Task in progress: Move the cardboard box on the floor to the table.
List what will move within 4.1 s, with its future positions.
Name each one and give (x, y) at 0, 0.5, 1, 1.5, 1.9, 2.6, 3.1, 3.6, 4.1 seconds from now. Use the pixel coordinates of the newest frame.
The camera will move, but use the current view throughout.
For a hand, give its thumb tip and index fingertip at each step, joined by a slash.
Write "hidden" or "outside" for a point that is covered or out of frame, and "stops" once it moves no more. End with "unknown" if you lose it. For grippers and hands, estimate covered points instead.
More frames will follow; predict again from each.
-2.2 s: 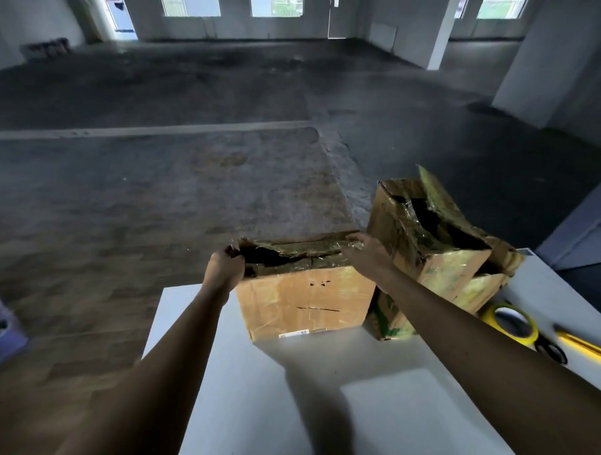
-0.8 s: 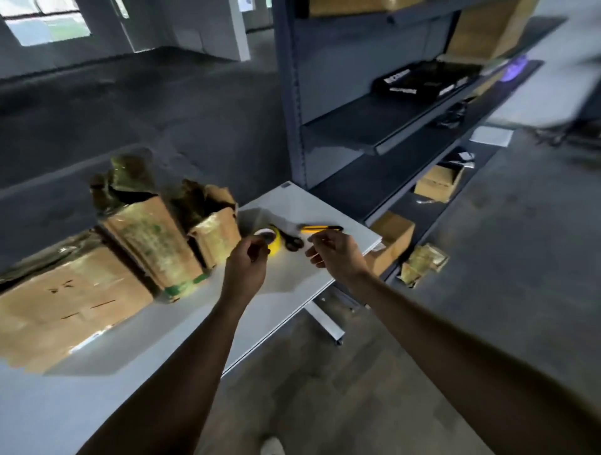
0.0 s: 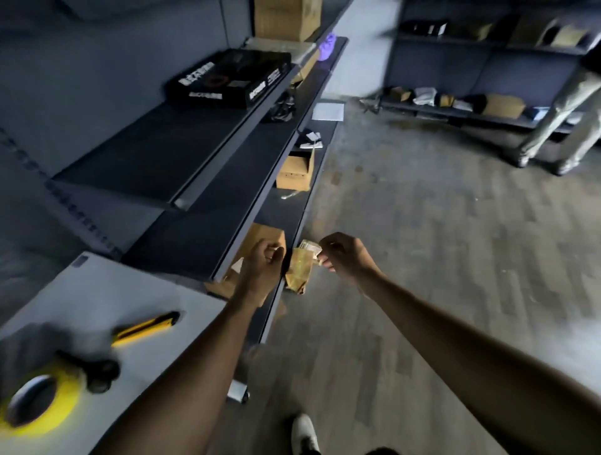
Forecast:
torn taped cardboard box: (299, 270) (299, 270) (299, 270) (299, 270) (299, 267) (303, 269) (315, 230) (309, 216) (293, 218)
left hand: (282, 249)/(280, 248) (313, 199)/(310, 198) (329, 202)/(323, 203) (315, 242)/(307, 240) (312, 265)/(293, 257) (315, 260)/(299, 263) (315, 210)/(311, 223) (300, 192)/(307, 202) (294, 225)/(299, 226)
right hand: (323, 245)/(318, 250) (346, 193)/(343, 194) (351, 190)/(349, 193) (327, 233)/(326, 234) (316, 255)/(316, 256) (324, 250)/(325, 250) (333, 209)/(335, 209) (332, 184)/(331, 189) (328, 194)/(332, 199)

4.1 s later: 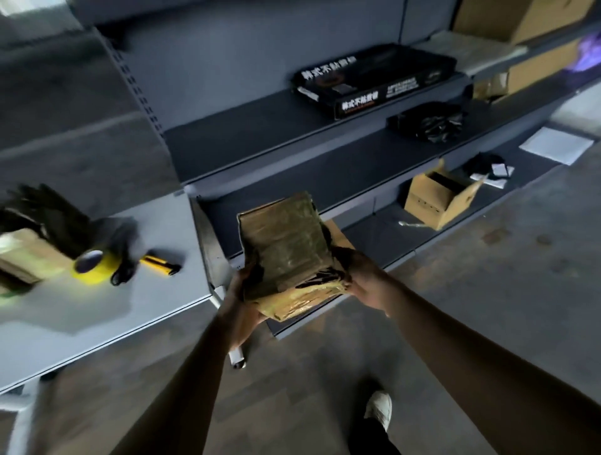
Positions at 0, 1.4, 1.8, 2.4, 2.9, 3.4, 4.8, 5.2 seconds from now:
torn taped cardboard box: (291, 255) (102, 219) (94, 198) (103, 195) (114, 207) (116, 214) stops
left hand: (251, 265)/(273, 268) (70, 206)/(82, 216) (58, 191)/(69, 198) (74, 194)/(83, 196) (84, 199)/(87, 194) (96, 182)/(106, 181) (366, 257)/(358, 262) (401, 244)/(397, 244)
right hand: (327, 255)/(325, 263) (97, 190)/(109, 188) (84, 173)/(95, 175) (86, 182)/(101, 179) (92, 179)/(109, 185) (107, 172)/(117, 176) (408, 256)/(394, 258) (433, 249)/(428, 253)

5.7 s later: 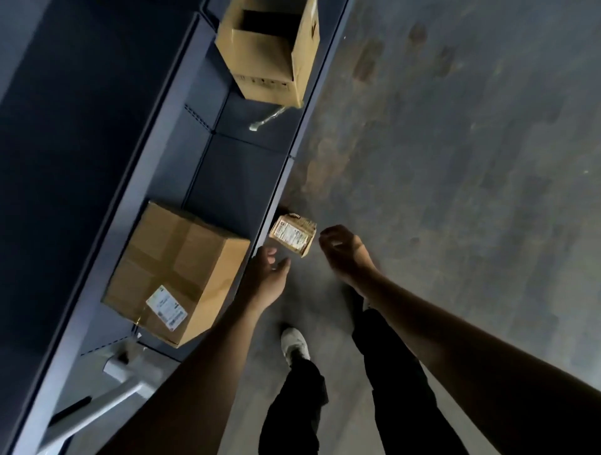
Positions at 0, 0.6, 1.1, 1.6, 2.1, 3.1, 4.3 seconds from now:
small cardboard box with white label: (293, 234) (293, 231) (291, 235) (305, 237) (286, 218) outside outside
left hand: (288, 256)/(275, 248) (305, 228)/(285, 231) (309, 225)/(284, 240) (314, 227)/(306, 234) (299, 213)/(276, 218) outside unknown
right hand: (323, 237)/(321, 235) (317, 233)/(317, 230) (320, 237)/(322, 232) (329, 219)/(332, 217) (316, 196)/(326, 189) unknown

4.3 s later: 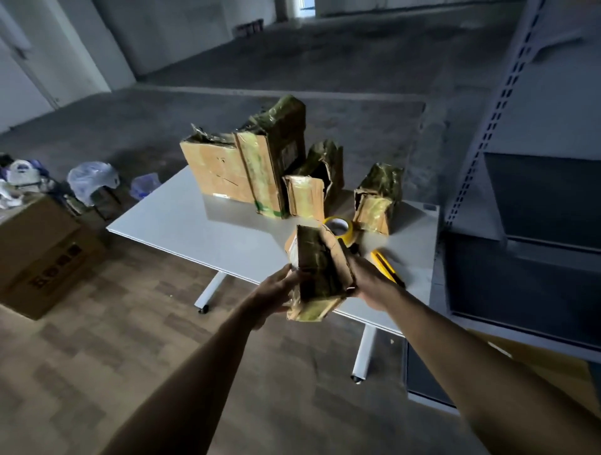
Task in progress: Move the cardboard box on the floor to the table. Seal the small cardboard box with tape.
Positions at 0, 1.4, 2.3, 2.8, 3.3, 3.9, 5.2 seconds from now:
small cardboard box with white label: (318, 273) (284, 220) (289, 236) stops
left hand: (311, 270)/(311, 267) (267, 212)/(267, 202) (276, 221)/(278, 226) (285, 229)/(292, 218) (286, 227)/(287, 221) (278, 243)/(292, 215) (281, 226)/(279, 231)
right hand: (335, 238)/(318, 258) (279, 220)/(296, 207) (297, 233)/(310, 219) (305, 234)/(317, 221) (298, 232)/(319, 225) (290, 240)/(312, 222) (302, 232)/(318, 228)

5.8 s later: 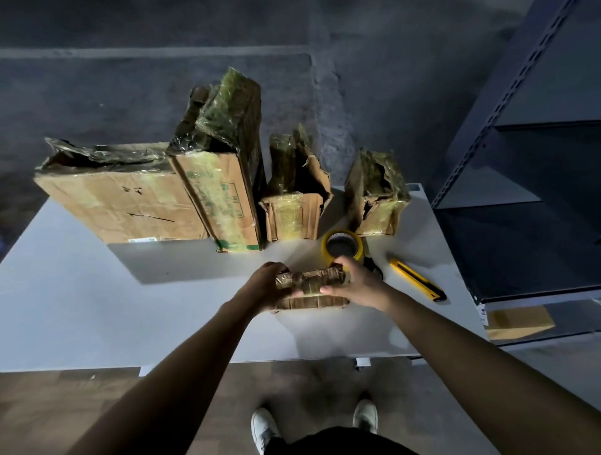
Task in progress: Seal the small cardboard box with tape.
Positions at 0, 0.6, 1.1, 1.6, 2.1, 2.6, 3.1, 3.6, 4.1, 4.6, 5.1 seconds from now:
small cardboard box with white label: (311, 287) (310, 289) (308, 286) (308, 286) (309, 285) (309, 293) (303, 284) (306, 277) (302, 264) (302, 268) (292, 282)
left hand: (298, 292)/(289, 274) (302, 277)/(296, 275) (293, 284)/(277, 265) (288, 276)/(277, 287) (290, 265)/(278, 255) (312, 285)/(301, 272) (306, 287)/(305, 278) (300, 296)/(282, 256) (296, 255)/(304, 272) (301, 258)/(311, 274) (280, 272)/(285, 267)
right hand: (323, 289)/(333, 262) (317, 277)/(327, 264) (321, 284)/(343, 259) (322, 272)/(333, 257) (326, 263)/(333, 259) (329, 276)/(329, 268) (324, 249)/(318, 267) (331, 260)/(324, 267) (308, 247)/(311, 255) (303, 254)/(301, 265) (319, 265)/(309, 286)

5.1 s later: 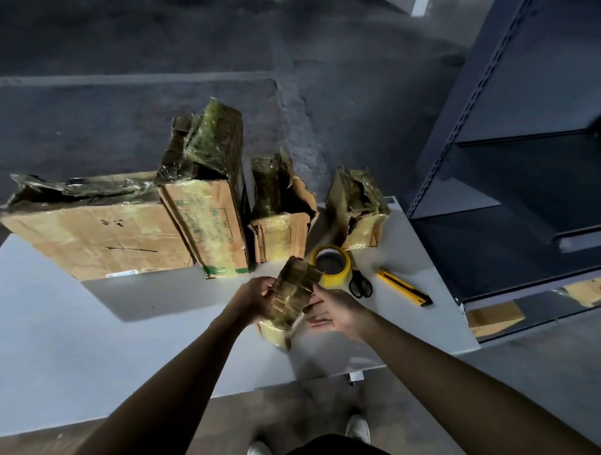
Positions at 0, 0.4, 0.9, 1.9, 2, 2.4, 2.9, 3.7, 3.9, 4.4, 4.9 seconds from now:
small cardboard box with white label: (288, 302) (291, 314) (292, 301) (292, 301) (292, 305) (287, 310) (287, 310) (287, 310) (287, 310) (291, 305) (279, 323)
yellow tape roll: (331, 265) (331, 265) (329, 263) (328, 257) (331, 256) (318, 259) (303, 269) (327, 279) (331, 281) (347, 277) (330, 278)
left hand: (274, 293)/(279, 287) (308, 316)/(293, 272) (303, 315)/(299, 261) (305, 315)/(298, 264) (314, 296)/(300, 253) (303, 254)/(301, 250) (267, 237)/(269, 239) (294, 250)/(290, 251) (291, 269)/(300, 259) (297, 321)/(287, 266) (300, 301)/(264, 275)
right hand: (314, 282)/(305, 305) (324, 290)/(328, 298) (332, 283)/(335, 272) (331, 256)/(333, 250) (330, 255)/(329, 252) (310, 249)/(311, 245) (301, 257)/(298, 259) (330, 272)/(325, 262) (336, 270)/(331, 266) (354, 268)/(350, 262) (333, 271)/(331, 257)

